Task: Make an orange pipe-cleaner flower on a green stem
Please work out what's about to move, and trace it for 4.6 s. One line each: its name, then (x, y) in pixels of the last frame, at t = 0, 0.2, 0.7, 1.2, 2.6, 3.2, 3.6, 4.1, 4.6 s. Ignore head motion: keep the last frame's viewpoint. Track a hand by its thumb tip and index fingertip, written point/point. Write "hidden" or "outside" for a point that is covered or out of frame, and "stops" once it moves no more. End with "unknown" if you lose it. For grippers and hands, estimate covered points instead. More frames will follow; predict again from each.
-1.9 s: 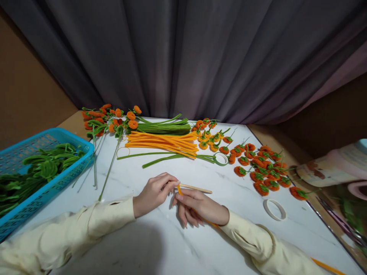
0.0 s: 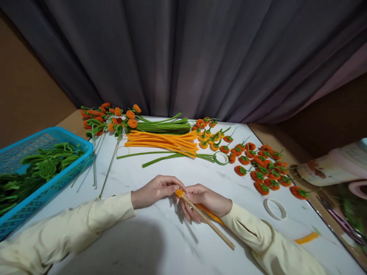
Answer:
wooden stick: (204, 217) (203, 212) (201, 202) (201, 198) hidden (200, 213) (201, 207) (204, 199) (203, 192)
orange pipe cleaner: (217, 218) (217, 218) (213, 216) (214, 219) (218, 207) (221, 217) (219, 217) (216, 218) (213, 218)
left hand: (181, 187)/(184, 191) (181, 184)/(182, 190) (178, 179)/(185, 181) (177, 184)/(185, 183) (178, 187)/(179, 194) (180, 182)/(178, 190) (180, 184)/(178, 187) (180, 183)/(186, 181) (178, 180)/(184, 180)
right hand: (184, 192)/(183, 206) (183, 190)/(181, 205) (181, 186)/(182, 206) (182, 184)/(181, 209) (187, 192)/(192, 211) (184, 190)/(177, 199) (183, 188)/(174, 199) (183, 183)/(181, 200) (184, 182)/(182, 197)

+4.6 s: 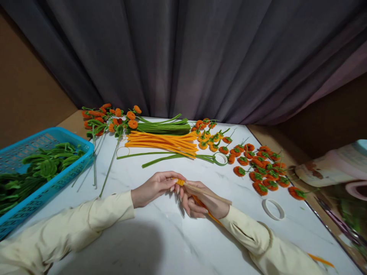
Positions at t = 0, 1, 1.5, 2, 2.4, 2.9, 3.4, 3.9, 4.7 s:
wooden stick: (202, 192) (192, 184) (196, 195) (200, 209) (201, 207) (200, 194) (187, 193) (192, 197) (202, 204)
orange pipe cleaner: (212, 218) (211, 218) (210, 212) (215, 215) (208, 210) (203, 220) (197, 218) (204, 210) (206, 209)
left hand: (178, 180)/(184, 180) (178, 182)/(180, 182) (181, 191)/(177, 196) (182, 189)/(177, 193) (180, 187)/(183, 182) (178, 182)/(184, 185) (179, 188)/(181, 192) (179, 191)/(175, 197) (180, 185)/(186, 182)
right hand: (184, 182)/(182, 197) (180, 188)/(180, 207) (185, 194)/(187, 213) (187, 191)/(188, 201) (184, 189)/(182, 205) (177, 192)/(177, 211) (176, 204)/(182, 226) (187, 196)/(193, 219) (185, 193)/(184, 205)

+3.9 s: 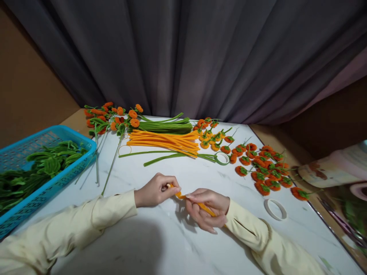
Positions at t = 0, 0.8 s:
wooden stick: (194, 196) (204, 203)
left hand: (181, 190)/(176, 195) (181, 184)/(187, 181)
right hand: (189, 195)/(195, 218) (186, 192)/(185, 203)

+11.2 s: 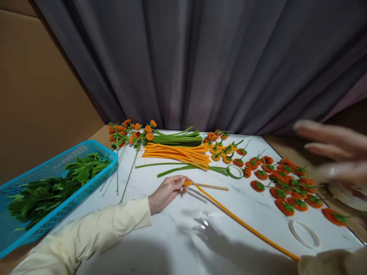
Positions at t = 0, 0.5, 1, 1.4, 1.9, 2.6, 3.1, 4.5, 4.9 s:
wooden stick: (205, 186) (205, 183) (207, 188) (206, 194) (207, 202) (209, 214) (211, 203) (205, 189) (204, 189)
orange pipe cleaner: (235, 218) (201, 190) (190, 187) (203, 218) (195, 201) (193, 198) (215, 216) (214, 215) (216, 219)
left hand: (187, 180)/(190, 182) (186, 179)/(190, 181) (187, 180)/(192, 183) (187, 188)/(195, 189) (188, 193)/(197, 197) (191, 187)/(192, 196) (189, 185)/(195, 188) (189, 187)/(191, 190) (190, 188)/(192, 191)

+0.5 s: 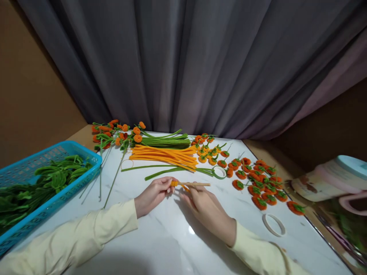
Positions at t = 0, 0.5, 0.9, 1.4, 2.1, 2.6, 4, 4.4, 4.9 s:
wooden stick: (192, 184) (194, 189) (192, 195) (193, 202) (195, 214) (197, 203) (192, 190) stops
orange pipe cleaner: (188, 191) (178, 189) (189, 218) (182, 202) (180, 200) (200, 216) (199, 215) (201, 219) (201, 219)
left hand: (174, 181)/(177, 183) (175, 182)/(179, 185) (174, 190)/(183, 190) (175, 195)/(184, 199) (178, 189)/(179, 198) (177, 187)/(182, 189) (177, 189)/(179, 191) stops
right hand: (184, 196)/(184, 192) (178, 196)/(177, 203) (176, 202)/(184, 213) (182, 208)/(194, 217) (183, 199)/(190, 209) (183, 196)/(183, 206) (180, 194)/(179, 209) (180, 197)/(181, 210) (179, 197)/(180, 210)

